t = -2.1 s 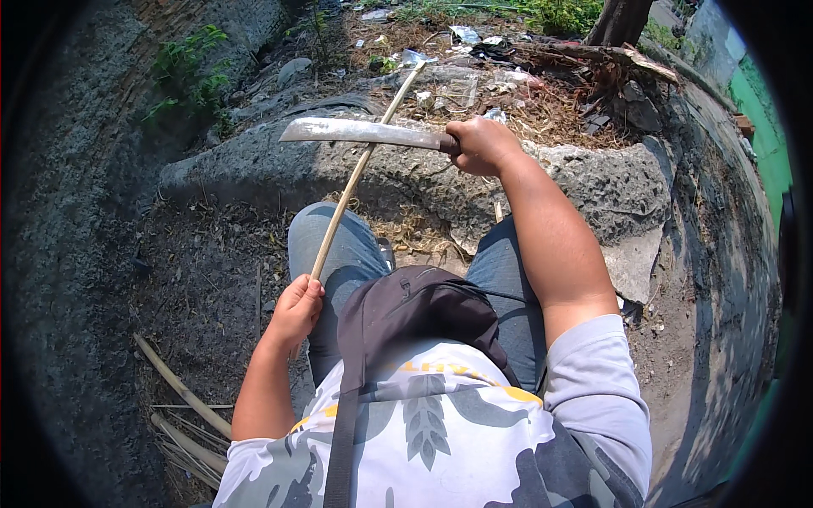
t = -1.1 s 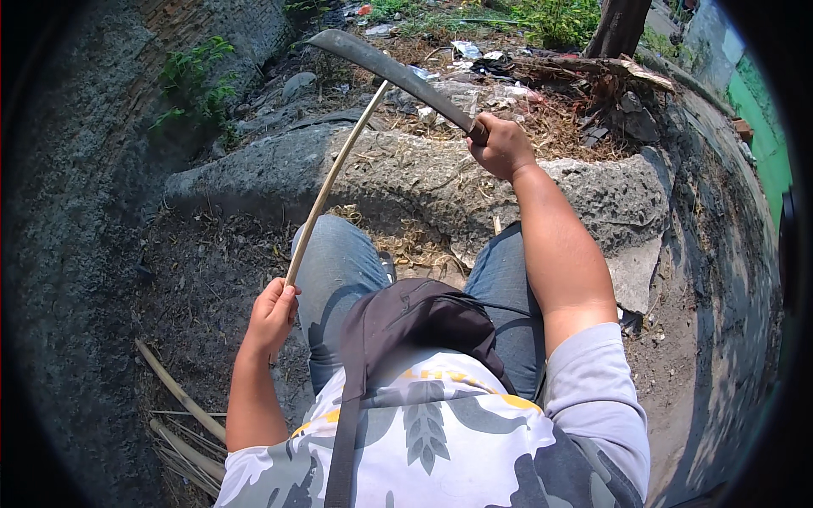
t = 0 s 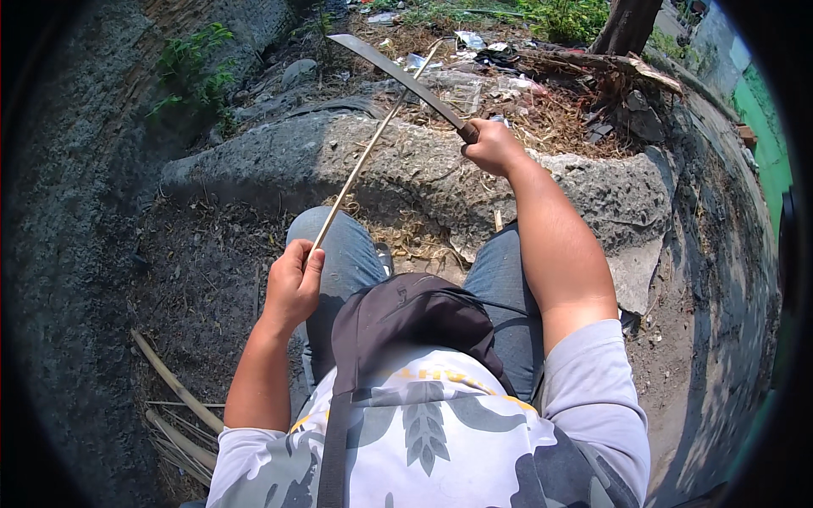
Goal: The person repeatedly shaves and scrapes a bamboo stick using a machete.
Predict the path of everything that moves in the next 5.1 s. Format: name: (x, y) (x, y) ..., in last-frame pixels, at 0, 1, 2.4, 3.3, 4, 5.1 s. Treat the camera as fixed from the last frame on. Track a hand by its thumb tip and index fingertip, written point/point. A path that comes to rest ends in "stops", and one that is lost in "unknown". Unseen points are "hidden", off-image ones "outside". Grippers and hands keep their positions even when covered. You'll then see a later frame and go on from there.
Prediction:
machete with brown handle: (409, 81) (467, 65) (444, 93) (353, 7) outside outside
thin bamboo stick: (371, 145) (375, 222) hidden hidden hidden hidden
thin bamboo stick: hidden hidden (236, 392) (342, 62) hidden hidden
left hand: (322, 250)/(319, 253) (320, 320)/(322, 319) (217, 341)/(218, 334) (359, 66)/(362, 79) outside outside
right hand: (465, 149)/(467, 141) (439, 118)/(443, 119) (441, 146)/(448, 145) (344, 113)/(433, 33) (257, 239)/(261, 231) (256, 507)/(250, 505)

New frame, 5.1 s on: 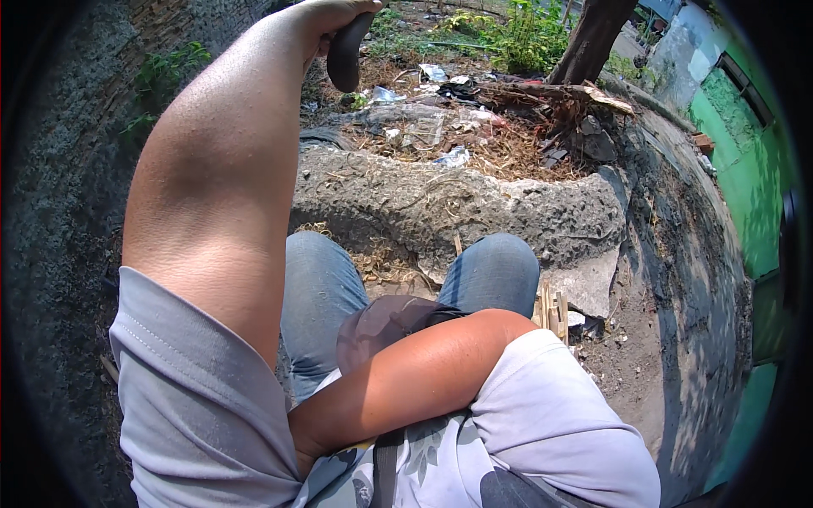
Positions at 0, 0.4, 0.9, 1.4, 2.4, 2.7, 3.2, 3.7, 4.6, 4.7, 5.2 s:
machete with brown handle: (360, 25) (358, 35) (366, 26) (367, 11) (380, 99) (369, 101) (430, 92) (439, 91) (324, 164) (319, 191) (306, 210)
thin bamboo stick: hidden hidden hidden (285, 126) (285, 144) (306, 162) (339, 180) (367, 200) (335, 148) (347, 152) (361, 160)
left hand: (377, 4)/(370, 17) (376, 15)/(369, 30) (383, 25)/(367, 40) (359, 37)/(346, 62) (208, 119)/(237, 108) (199, 173)/(226, 153) (244, 204)/(267, 192) (320, 300)/(319, 296) (299, 232)/(296, 245) (303, 237)/(298, 248) (307, 244)/(298, 253)
right hand: outside outside outside (353, 202)/(352, 201) (372, 198)/(381, 193) (379, 195)/(387, 190) (404, 181)/(402, 165) (409, 178)/(402, 156) (401, 210)/(406, 198) (398, 220)/(400, 206) (392, 220)/(392, 207)

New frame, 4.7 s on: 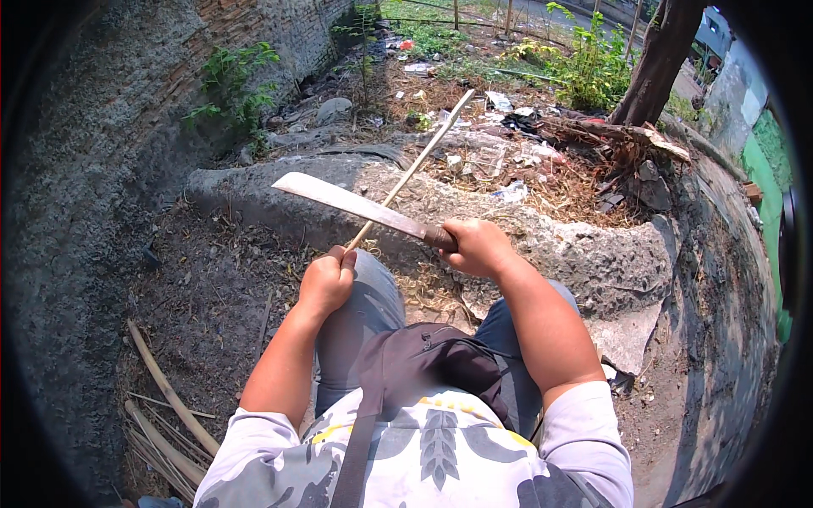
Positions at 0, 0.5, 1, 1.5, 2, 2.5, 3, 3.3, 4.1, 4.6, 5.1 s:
machete with brown handle: (373, 211) (358, 227) (406, 182) (393, 196) (413, 180) (376, 230) (438, 151) (439, 153) (452, 150) (428, 171) (464, 152)
thin bamboo stick: (406, 175) (419, 185) (406, 185) (418, 194) (420, 194) (425, 192) (415, 188) (416, 189) (423, 191) (422, 190) (430, 206)
right hand: (448, 251)/(453, 237) (443, 249)/(444, 236) (479, 228)/(475, 219) (472, 229)/(470, 221) (479, 232)/(477, 221) (461, 243)/(459, 235) (488, 220)/(487, 212) (483, 224)/(482, 216) (501, 214)/(501, 206) (481, 235)/(479, 228) (499, 218)/(501, 210)

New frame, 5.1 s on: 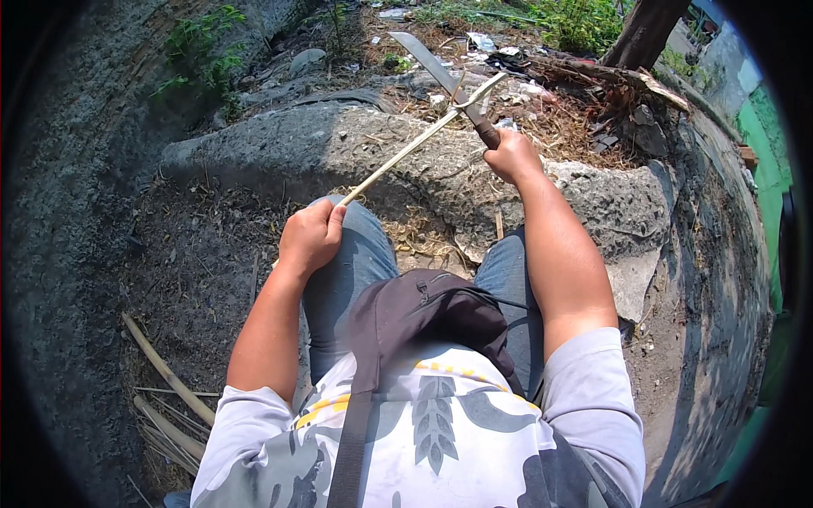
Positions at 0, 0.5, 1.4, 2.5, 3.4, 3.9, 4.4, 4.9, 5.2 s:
machete with brown handle: (451, 86) (452, 96) (396, 124) (415, 120) (390, 142) (430, 113) (405, 130) (398, 124) (400, 109)
thin bamboo stick: (417, 142) (420, 144) (361, 169) (375, 170) (378, 163) (385, 164) (382, 159) (382, 158) (377, 154)
left hand: (342, 207)/(332, 219) (339, 207)/(328, 221) (302, 263)/(300, 282) (304, 257)/(300, 277) (308, 257)/(303, 273) (311, 255)/(305, 269) stops
right hand: (493, 155)/(494, 146) (487, 163)/(490, 158) (465, 175)/(461, 164) (484, 169)/(478, 161) (471, 187)/(465, 177) (489, 167)/(486, 158) (487, 173)/(479, 164) (466, 181)/(465, 171) (482, 158)/(477, 148)

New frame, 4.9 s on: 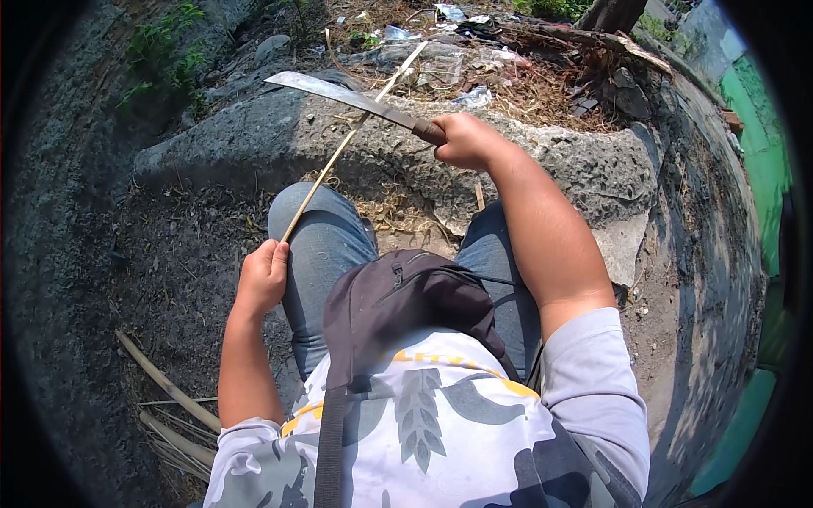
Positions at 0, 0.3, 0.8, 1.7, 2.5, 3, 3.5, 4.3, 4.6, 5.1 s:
machete with brown handle: (362, 102) (363, 86) (523, 51) (344, 121) (420, 85) (376, 85) (358, 122) (356, 111) (371, 119) (361, 120)
thin bamboo stick: (348, 138) (343, 136) (352, 130) (345, 136) (367, 150) (359, 135) (360, 140) (356, 136) stops
right hand: (439, 154)/(437, 144) (454, 128)/(448, 119) (497, 99)/(499, 104) (439, 143)/(428, 134) (484, 130)/(484, 122) (463, 129)/(456, 118) (451, 144)/(439, 134) (450, 144)/(443, 137) (457, 147)/(448, 140) (451, 147)/(440, 140)

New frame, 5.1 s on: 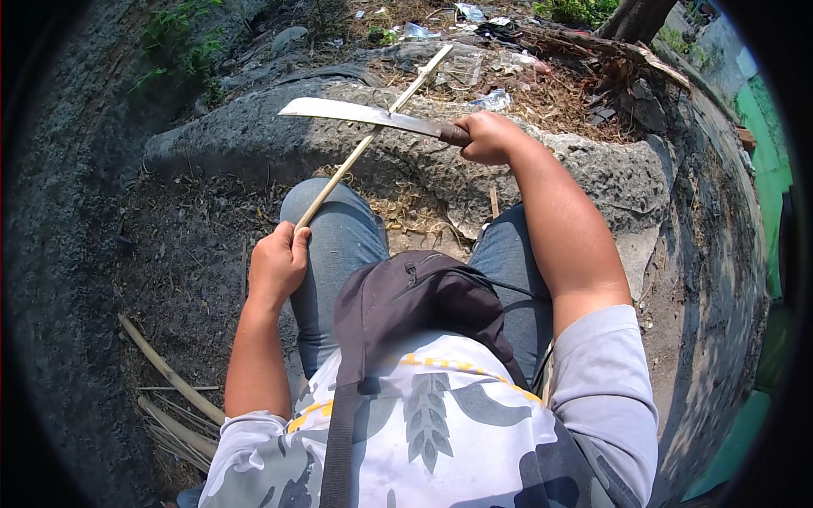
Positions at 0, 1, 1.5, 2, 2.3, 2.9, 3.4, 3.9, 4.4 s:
machete with brown handle: (379, 117) (361, 132) (510, 70) (448, 57) (455, 32) (381, 58) (412, 40) (371, 91) (395, 65)
thin bamboo stick: (370, 138) (366, 140) (337, 123) (327, 117) (317, 94) (313, 94) (359, 104) (366, 109) (375, 109)
left hand: (305, 228)/(294, 244) (301, 226)/(291, 242) (297, 227)/(293, 242) (283, 229)/(286, 243) (287, 225)/(288, 234) (289, 211)/(296, 229) (308, 209)/(304, 225) stops
right hand: (468, 149)/(458, 142) (453, 157)/(445, 147) (508, 125)/(514, 130) (483, 119)/(490, 112) (475, 106)/(488, 104) (449, 120)/(456, 111) (458, 105)/(461, 94) (462, 130)/(454, 118) (467, 129)/(459, 117)

